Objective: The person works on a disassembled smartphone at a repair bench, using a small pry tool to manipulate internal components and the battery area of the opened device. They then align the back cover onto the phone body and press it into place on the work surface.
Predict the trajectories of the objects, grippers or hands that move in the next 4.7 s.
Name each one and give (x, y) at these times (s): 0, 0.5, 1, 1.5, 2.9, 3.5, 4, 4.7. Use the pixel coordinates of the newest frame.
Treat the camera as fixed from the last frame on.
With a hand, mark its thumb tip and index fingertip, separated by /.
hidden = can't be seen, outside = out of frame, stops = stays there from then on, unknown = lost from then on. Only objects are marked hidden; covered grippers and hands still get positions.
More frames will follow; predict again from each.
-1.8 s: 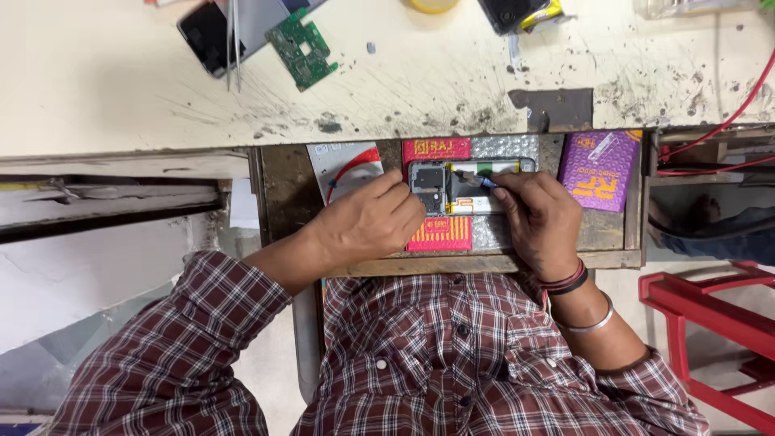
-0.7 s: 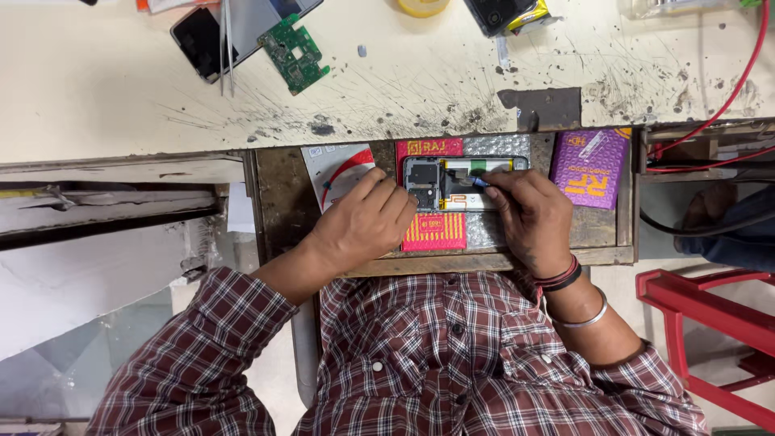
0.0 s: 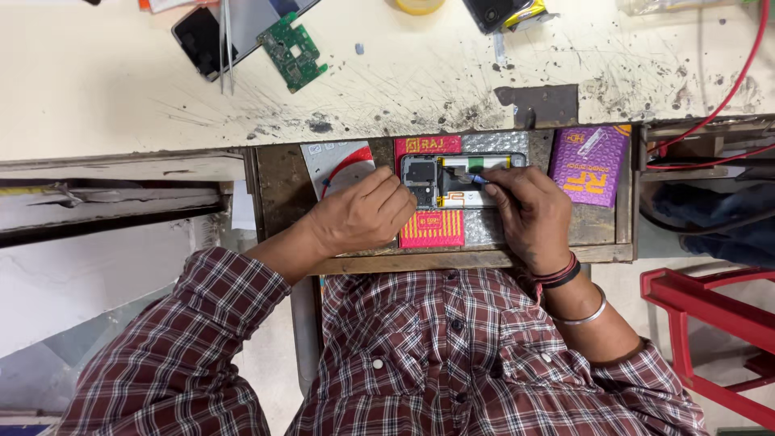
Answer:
small blue-handled pry tool: (472, 178) (473, 178) (474, 179) (475, 179) (475, 180) (473, 182) (499, 197) (548, 205)
left hand: (403, 204)/(401, 194) (404, 202)/(401, 191) (406, 206)/(404, 193) (401, 208)/(402, 200) (399, 191)/(403, 184) (410, 216)/(405, 169) (414, 223)/(408, 155) (416, 220)/(404, 161)
right hand: (490, 186)/(489, 174) (489, 186)/(488, 176) (489, 187)/(488, 175) (489, 187)/(488, 175) (488, 187)/(489, 175) (491, 191)/(490, 181) (521, 213)/(518, 197) (567, 221)/(566, 204)

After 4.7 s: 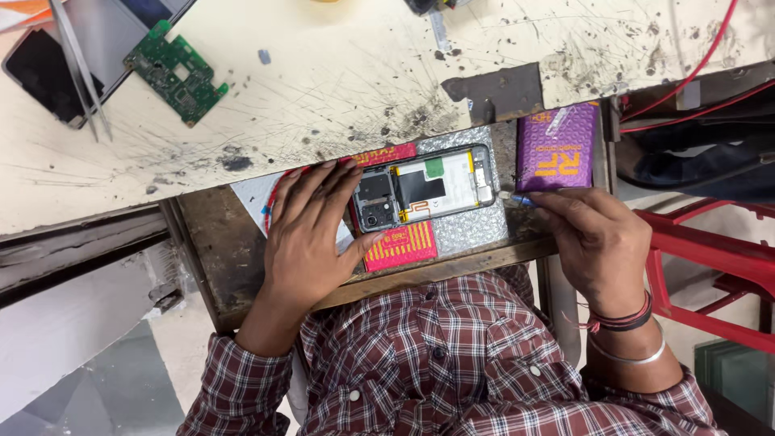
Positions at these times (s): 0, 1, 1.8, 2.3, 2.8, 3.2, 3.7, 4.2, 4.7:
small blue-handled pry tool: (521, 199) (522, 192) (525, 188) (523, 165) (506, 186) stops
right hand: (543, 211)/(540, 193) (542, 205)/(542, 188) (549, 202)/(549, 185) (535, 183)/(544, 167) (498, 216)/(494, 202) (499, 222)/(484, 194) (485, 226)/(479, 199) (503, 219)/(483, 191) (464, 178)/(465, 156)

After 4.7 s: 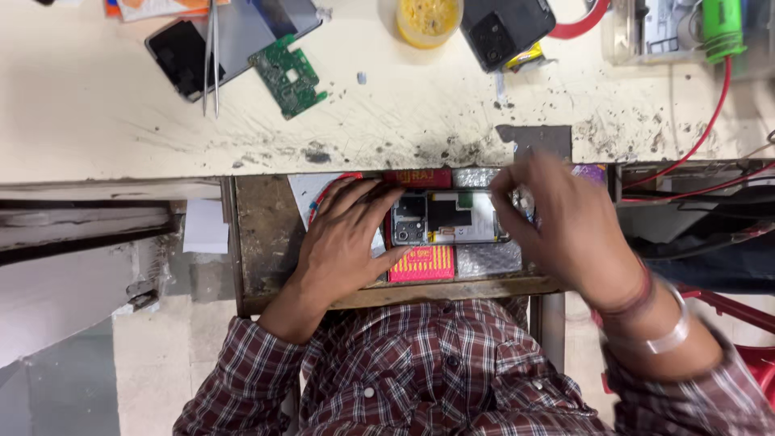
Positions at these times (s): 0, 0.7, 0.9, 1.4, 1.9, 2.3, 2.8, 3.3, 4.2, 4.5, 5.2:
right hand: (500, 207)/(506, 187) (379, 83)/(376, 68) (458, 148)/(462, 135) (521, 227)/(524, 214) (515, 232)/(512, 219) (505, 236)/(506, 225) (506, 241)/(509, 226) (509, 239)/(501, 210) (366, 72)/(360, 58) (366, 69)/(358, 54) (520, 215)/(525, 203)

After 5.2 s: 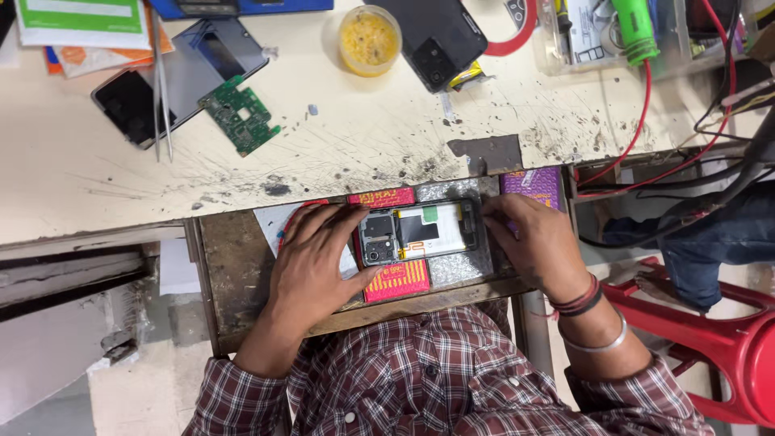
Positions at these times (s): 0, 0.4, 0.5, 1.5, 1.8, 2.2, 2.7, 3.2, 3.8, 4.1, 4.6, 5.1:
right hand: (486, 223)/(489, 210) (482, 226)/(477, 213) (483, 227)/(478, 214) (473, 231)/(470, 218) (477, 219)/(474, 207) (477, 218)/(474, 206) (466, 222)/(467, 213) (473, 233)/(466, 219) (474, 226)/(468, 216) (470, 220)/(467, 208) (464, 225)/(467, 215) (447, 181)/(437, 160)

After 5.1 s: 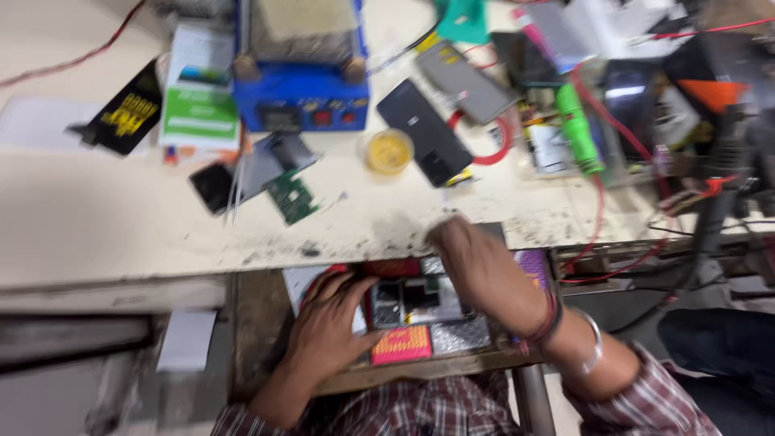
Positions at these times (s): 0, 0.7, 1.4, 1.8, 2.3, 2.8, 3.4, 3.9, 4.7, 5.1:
right hand: (446, 255)/(438, 238) (344, 196)/(345, 185) (471, 281)/(469, 269) (474, 288)/(475, 280) (464, 287)/(461, 278) (464, 297)/(461, 284) (461, 299)/(461, 288) (466, 299)/(458, 283) (464, 295)/(461, 282) (462, 294)/(460, 283)

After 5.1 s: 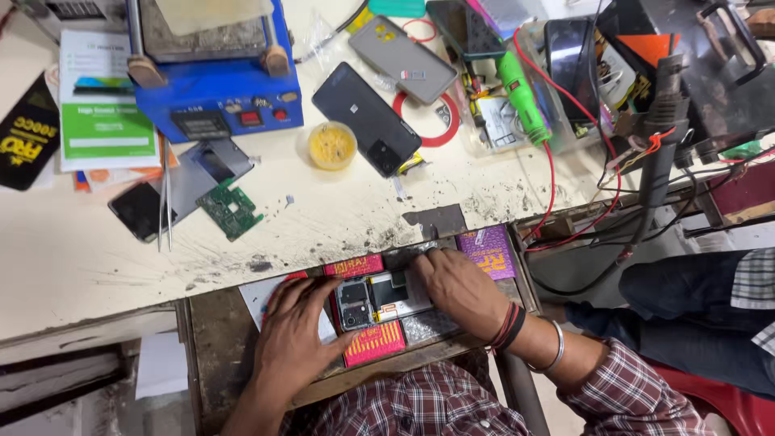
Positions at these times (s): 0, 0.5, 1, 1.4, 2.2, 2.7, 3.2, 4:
right hand: (431, 281)/(427, 270) (424, 282)/(424, 271) (428, 281)/(423, 268) (432, 290)/(429, 275) (437, 282)/(432, 272) (442, 278)/(428, 264) (331, 203)/(325, 190) (413, 262)/(410, 251)

